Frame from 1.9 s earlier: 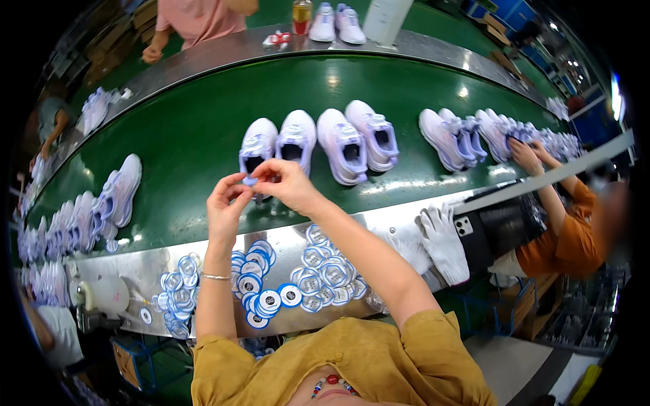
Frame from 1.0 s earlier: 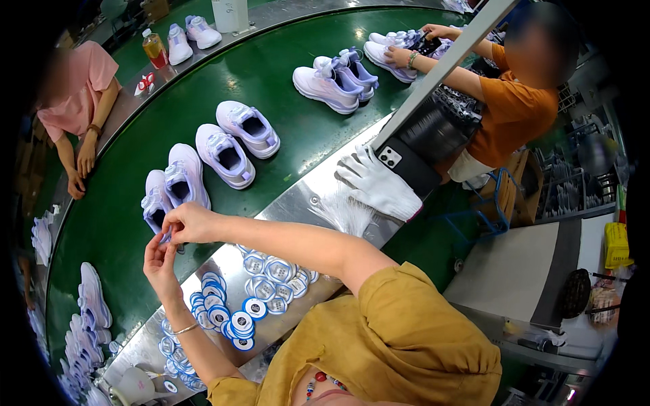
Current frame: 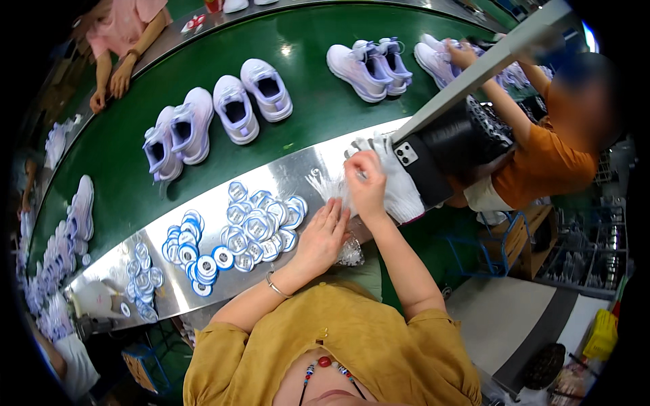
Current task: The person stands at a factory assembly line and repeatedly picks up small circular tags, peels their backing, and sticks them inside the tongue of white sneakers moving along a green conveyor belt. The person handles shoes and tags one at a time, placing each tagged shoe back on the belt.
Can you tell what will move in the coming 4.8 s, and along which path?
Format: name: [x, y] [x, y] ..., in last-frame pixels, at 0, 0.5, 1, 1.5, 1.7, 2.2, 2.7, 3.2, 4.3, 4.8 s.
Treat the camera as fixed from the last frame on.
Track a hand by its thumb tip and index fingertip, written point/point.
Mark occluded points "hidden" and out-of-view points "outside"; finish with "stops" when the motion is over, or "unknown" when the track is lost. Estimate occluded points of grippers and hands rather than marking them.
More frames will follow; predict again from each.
round silver and blue tag: hidden [270, 217] [252, 219] [256, 215] [258, 214] [254, 235] [242, 243] [235, 244] [237, 187] [227, 148]
round blue-rimmed white tag: [206, 267] [206, 267] [206, 267] [206, 267] [206, 267] [206, 267] [216, 261] [212, 251] [230, 190] [223, 150]
thin clear plastic tag fastener: [356, 175] [343, 179] [289, 214] [269, 215] [270, 213] [255, 226] [237, 243] [228, 240] [238, 180] [232, 142]
left hand: [347, 234]/[346, 210] [284, 229]/[276, 214] [256, 219]/[251, 214] [251, 212]/[252, 208] [250, 212]/[253, 209] [251, 228]/[251, 226] [218, 254]/[208, 246] [214, 246]/[210, 244] [229, 181]/[228, 179] [222, 148]/[221, 148]
right hand: [351, 162]/[353, 163] [342, 177]/[342, 175] [290, 213]/[294, 211] [272, 213]/[278, 213] [273, 210]/[278, 209] [259, 230]/[258, 224] [238, 244]/[244, 244] [228, 240]/[232, 241] [243, 184]/[245, 182] [242, 145]/[242, 145]

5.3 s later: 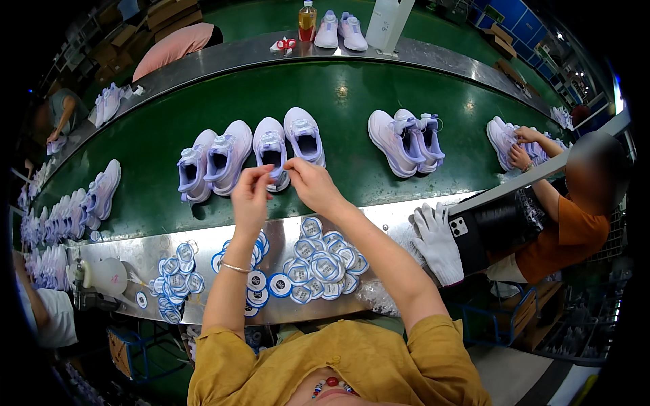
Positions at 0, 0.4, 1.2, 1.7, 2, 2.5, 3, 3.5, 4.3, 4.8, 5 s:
white and lilac sneaker: [392, 144] [392, 144] [392, 144] [392, 144] [392, 144] [383, 158] [391, 158] [390, 149] [380, 153] [375, 153] [375, 153]
white and lilac sneaker: [422, 141] [422, 141] [422, 141] [422, 141] [422, 141] [423, 144] [406, 138] stops
round silver and blue tag: [277, 181] [282, 180] [268, 175] [269, 175] [276, 180] [288, 188] stops
thin clear plastic tag fastener: [279, 167] [284, 170] [266, 174] [262, 177] hidden hidden hidden hidden hidden hidden hidden
left hand: [265, 175]/[269, 171] [279, 175]/[280, 175] [266, 182]/[265, 161] [264, 185]/[262, 165] [255, 180]/[252, 165] [375, 166]/[361, 145] [365, 163]/[370, 150] [374, 168]/[381, 159] [373, 174]/[376, 165] stops
right hand: [293, 171]/[289, 168] [290, 168]/[288, 165] [270, 178]/[274, 175] [266, 186]/[271, 182] [356, 157]/[359, 153] [388, 171]/[399, 165] [395, 167]/[392, 160] [388, 150]/[387, 148] [367, 158]/[371, 152] [366, 157]/[365, 148] [364, 159]/[362, 149]

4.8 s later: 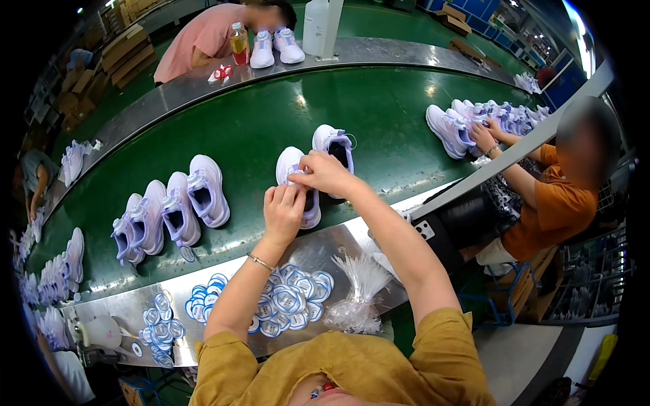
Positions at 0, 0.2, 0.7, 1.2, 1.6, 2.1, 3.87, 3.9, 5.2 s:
white and lilac sneaker: [295, 178] [293, 178] [289, 179] [281, 180] [275, 180] [272, 183] [268, 194] [268, 195] [255, 196]
white and lilac sneaker: [333, 149] [333, 149] [333, 149] [333, 149] [333, 149] [333, 149] [306, 182] [306, 184] [295, 183]
left hand: [302, 199]/[303, 187] [302, 200]/[303, 187] [298, 203]/[301, 189] [293, 204]/[295, 191] [288, 207]/[290, 193] [285, 209]/[286, 195] [269, 189]/[259, 182] [273, 189]/[263, 180] [300, 196]/[301, 184]
right hand: [299, 178]/[298, 168] [296, 181]/[294, 169] [291, 185]/[294, 173] [288, 185]/[289, 174] [284, 188]/[284, 174] [281, 193]/[283, 181] [315, 214]/[320, 197] [316, 205]/[324, 187] [299, 179]/[295, 175]

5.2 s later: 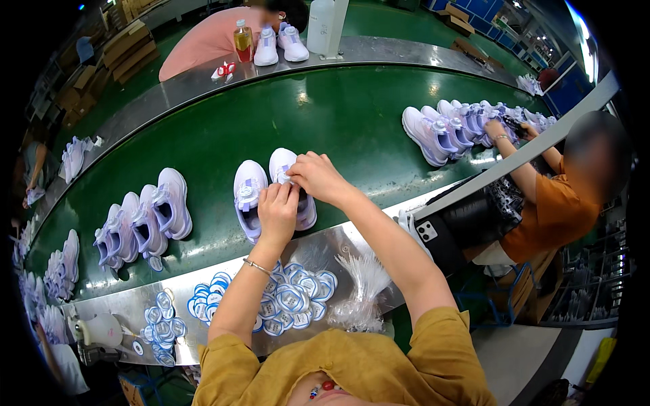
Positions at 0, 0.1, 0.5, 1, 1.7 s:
left hand: [295, 196]/[296, 183] [296, 197]/[296, 183] [292, 199]/[292, 186] [286, 201]/[286, 189] [265, 180]/[262, 175]
right hand: [294, 177]/[291, 174] [293, 177]/[288, 170] [283, 182]/[284, 171] [278, 185]/[282, 169] [281, 199]/[279, 188]

